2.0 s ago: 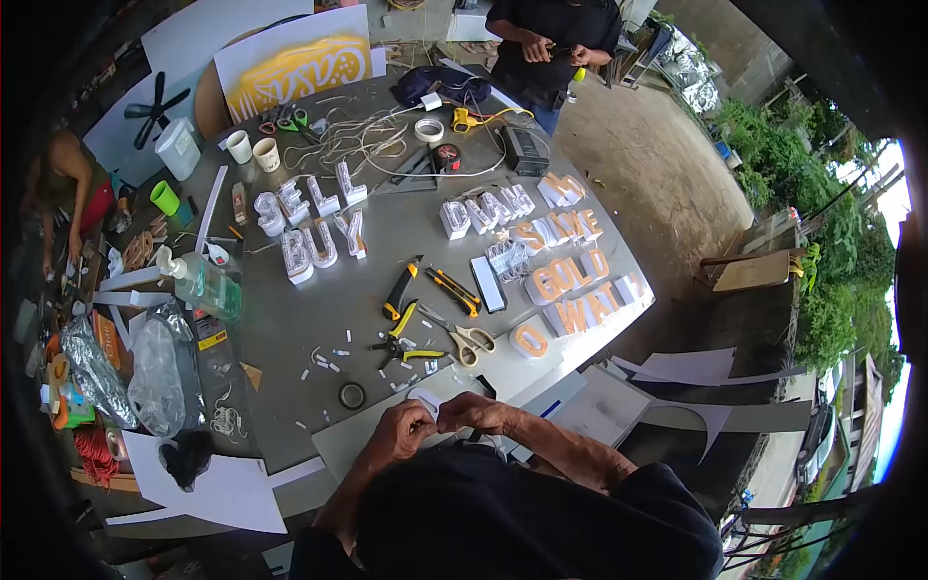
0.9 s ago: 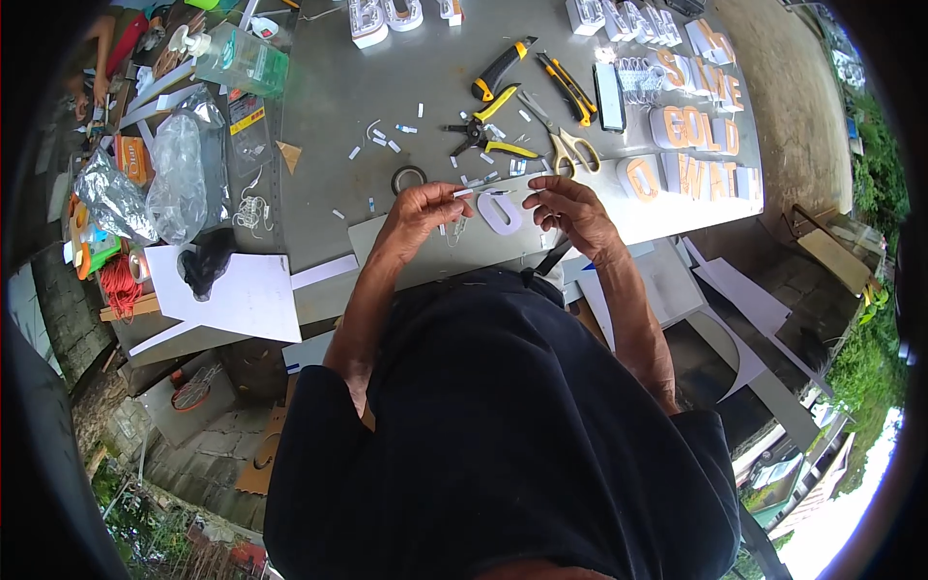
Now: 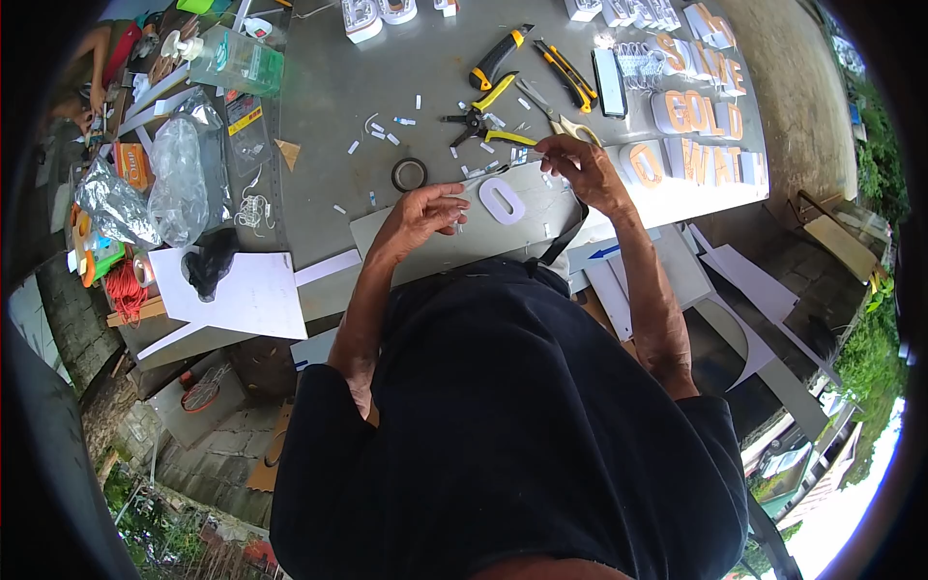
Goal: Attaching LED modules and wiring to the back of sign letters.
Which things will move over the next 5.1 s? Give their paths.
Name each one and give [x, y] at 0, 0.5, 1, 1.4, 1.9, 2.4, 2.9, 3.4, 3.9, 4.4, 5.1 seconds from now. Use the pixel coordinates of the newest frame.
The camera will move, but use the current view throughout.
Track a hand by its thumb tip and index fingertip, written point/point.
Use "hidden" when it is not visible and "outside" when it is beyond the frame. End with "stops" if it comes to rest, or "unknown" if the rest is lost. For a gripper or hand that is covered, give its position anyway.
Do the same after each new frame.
short wired LED module string: [465, 193] [471, 197] [483, 215] [488, 201] [490, 202] [485, 207] [483, 202] [485, 200] [486, 214] stops
left hand: [457, 207]/[462, 188] [466, 223]/[471, 196] [480, 234]/[486, 208] [481, 207]/[480, 203] [493, 199]/[491, 201] [478, 194]/[476, 194] [480, 192]/[475, 186] stops
right hand: [552, 159]/[539, 152] [530, 177]/[530, 171] [480, 190]/[484, 199] [493, 198]/[497, 195] [497, 207]/[503, 200] [489, 212]/[491, 211] [487, 205]/[491, 204] [486, 203]/[491, 203] [509, 214]/[511, 212] [487, 239]/[500, 234] [499, 225]/[503, 220]

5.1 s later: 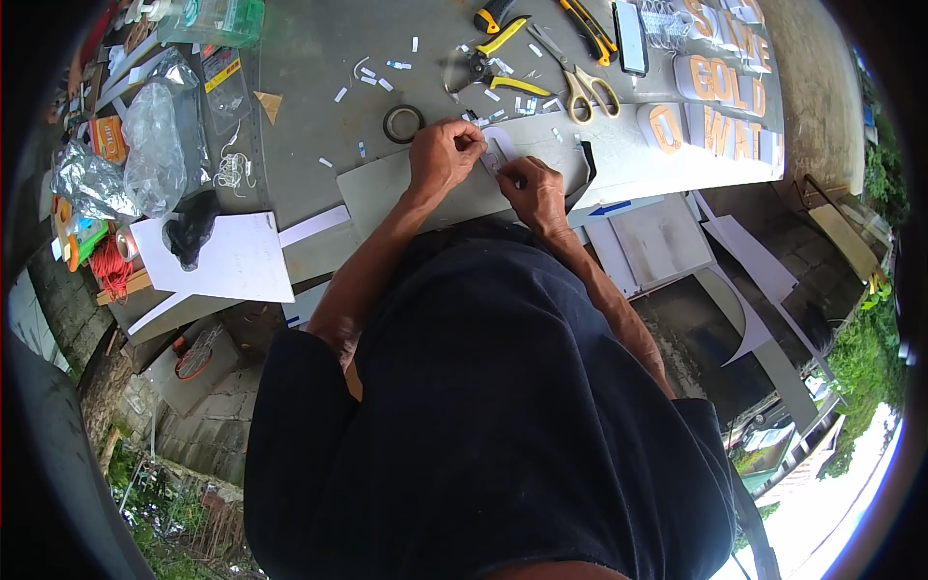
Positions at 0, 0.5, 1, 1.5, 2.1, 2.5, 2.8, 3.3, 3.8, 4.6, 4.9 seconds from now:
short wired LED module string: [490, 161] [491, 162] [489, 161] [487, 159] [490, 158] [491, 161] [499, 174] [501, 178] [507, 174] stops
left hand: [483, 143]/[477, 136] [482, 145]/[479, 138] [480, 149]/[480, 141] [481, 168]/[482, 145] [484, 169]/[483, 147] [486, 169]/[483, 149] stops
right hand: [502, 179]/[505, 173] [500, 175]/[504, 172] [498, 175]/[501, 172] [497, 175]/[501, 171] [498, 174]/[502, 171] [495, 173]/[503, 172] [533, 170]/[530, 164] [534, 194]/[536, 183] [527, 158]/[523, 153] [518, 151]/[512, 133] [522, 155]/[520, 140]

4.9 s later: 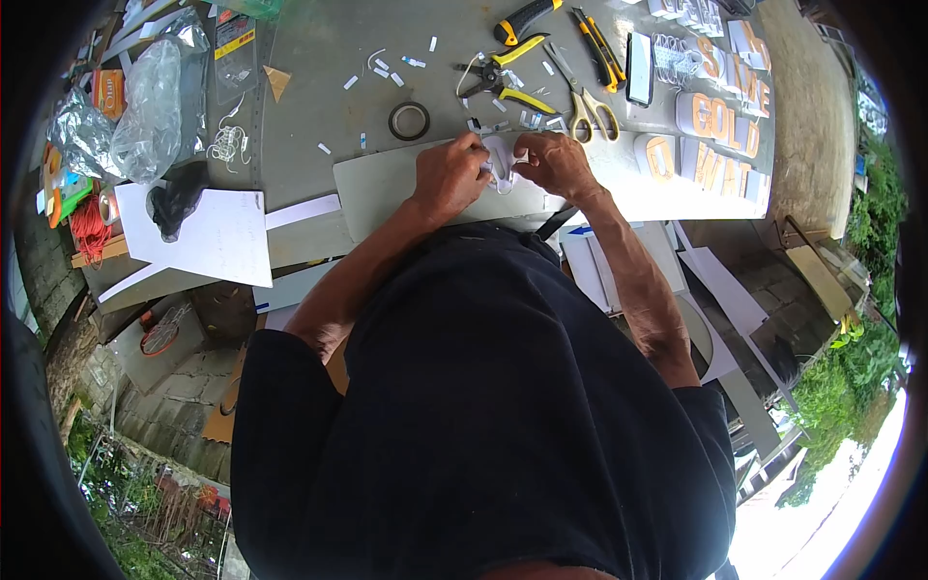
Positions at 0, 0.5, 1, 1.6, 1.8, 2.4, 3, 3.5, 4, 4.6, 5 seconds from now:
short wired LED module string: [500, 177] [498, 172] [492, 171] [485, 167] [485, 158] [487, 161] [489, 169] [497, 175] [491, 170] [486, 158] [490, 156]
left hand: [488, 176]/[487, 159] [487, 180]/[487, 159] [486, 179]/[486, 157] [465, 161]/[477, 149] [466, 153]/[474, 141] [484, 142]/[484, 150] [483, 149]/[484, 153] [479, 144]/[479, 148] [481, 141]/[473, 150] [487, 142]/[477, 147] [481, 171]/[481, 155]
right hand: [518, 168]/[518, 152] [506, 160]/[499, 153] [496, 163]/[493, 155] [489, 161]/[492, 155] [484, 159]/[495, 158] [493, 164]/[500, 158] [482, 165]/[490, 161] [523, 146]/[520, 143] [481, 177]/[499, 162] [492, 165]/[497, 159] [502, 163]/[509, 164]

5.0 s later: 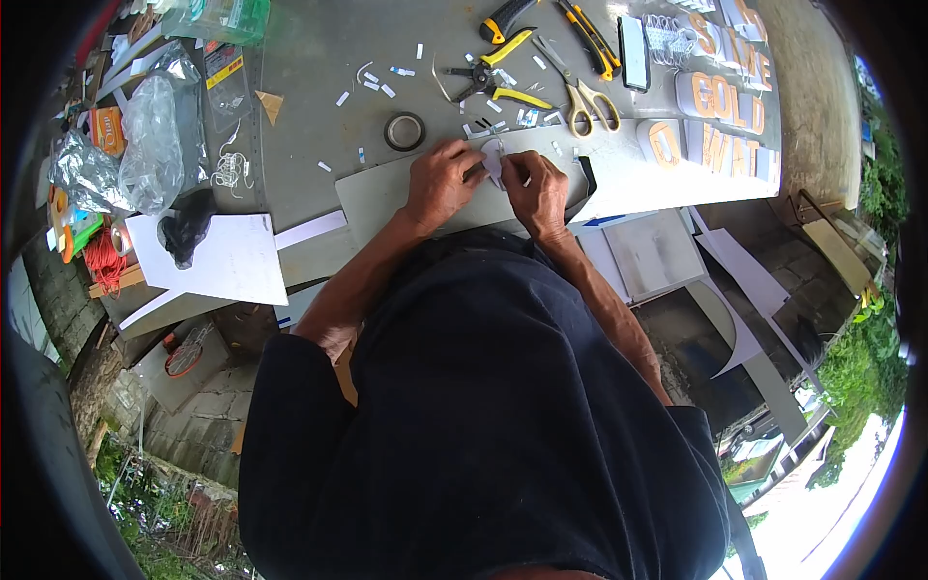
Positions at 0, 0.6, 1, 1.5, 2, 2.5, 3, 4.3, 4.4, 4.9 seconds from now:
left hand: [484, 174]/[482, 158] [480, 144]/[475, 138] [490, 146]/[480, 145] [477, 142]/[474, 136] [482, 147]/[489, 138] [483, 147]/[488, 138] [482, 150]/[489, 138] [484, 149]/[489, 137] [483, 148]/[490, 137] [490, 150]/[491, 136]

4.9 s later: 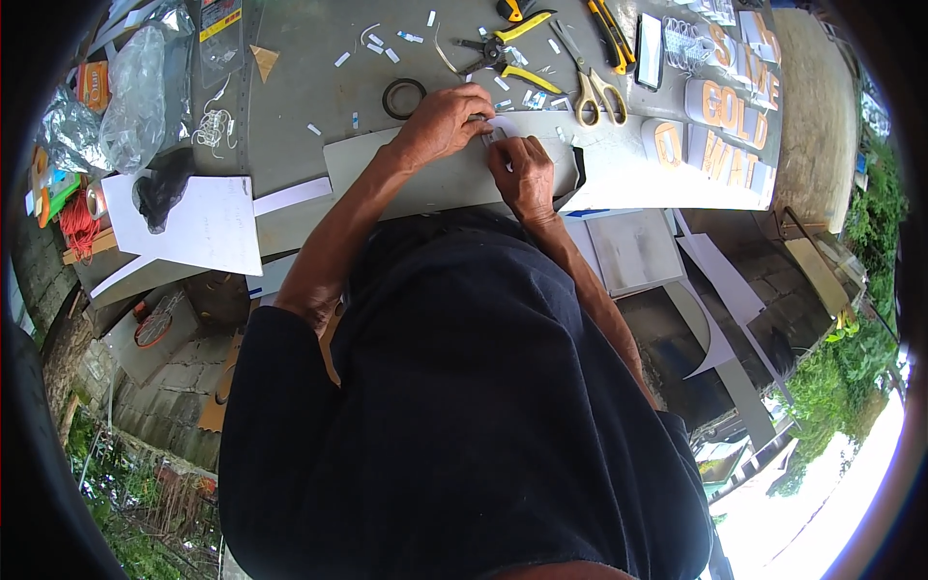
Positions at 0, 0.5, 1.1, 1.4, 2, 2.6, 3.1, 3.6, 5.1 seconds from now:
short wired LED module string: [493, 136] [493, 138] [497, 147] [503, 154] [503, 152] [503, 146] [492, 144] [494, 145] [502, 153]
left hand: [490, 128]/[492, 114] [492, 130]/[492, 114] [492, 131]/[493, 116] [492, 130]/[492, 116] [492, 138]/[492, 114] [492, 134]/[490, 122] [490, 162]/[484, 152] [492, 155]/[485, 150] [498, 156]/[497, 152]
right hand: [495, 150]/[499, 149] [495, 151]/[499, 150] [517, 161]/[502, 143] [537, 160]/[518, 136] [508, 180]/[515, 173] [514, 171]/[521, 168] [511, 169]/[517, 165] [512, 169]/[517, 159] [525, 171]/[529, 161]

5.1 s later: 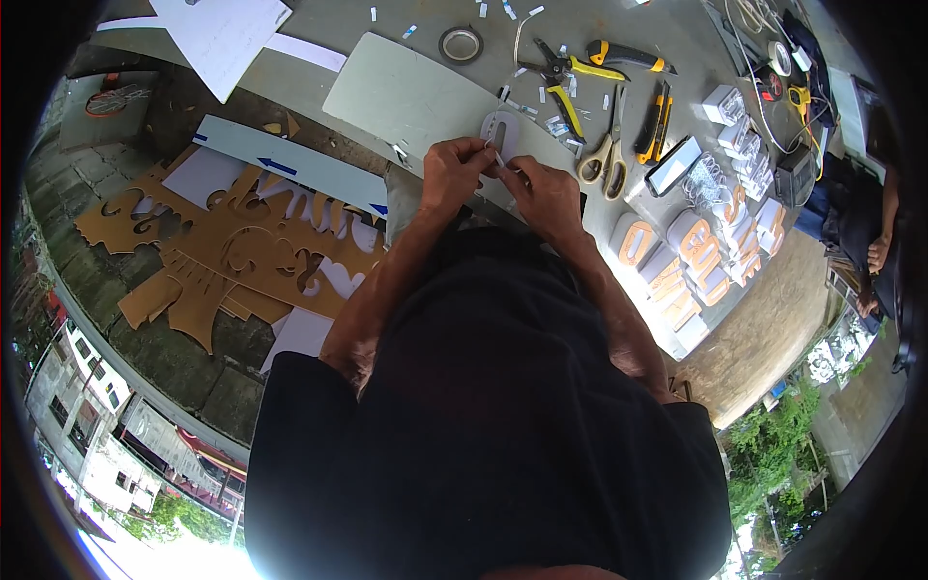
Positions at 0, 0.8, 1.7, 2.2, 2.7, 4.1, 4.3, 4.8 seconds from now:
left hand: [492, 150]/[493, 149] [493, 156]/[496, 151] [493, 142]/[493, 144] [498, 145]/[491, 151] [498, 154]/[495, 145] [478, 164]/[488, 153] [486, 167]/[495, 156] [494, 154]/[495, 145]
right hand: [505, 178]/[514, 174] [503, 158]/[502, 166] [508, 177]/[523, 163] [515, 170]/[520, 158] [520, 158]/[519, 156] stops

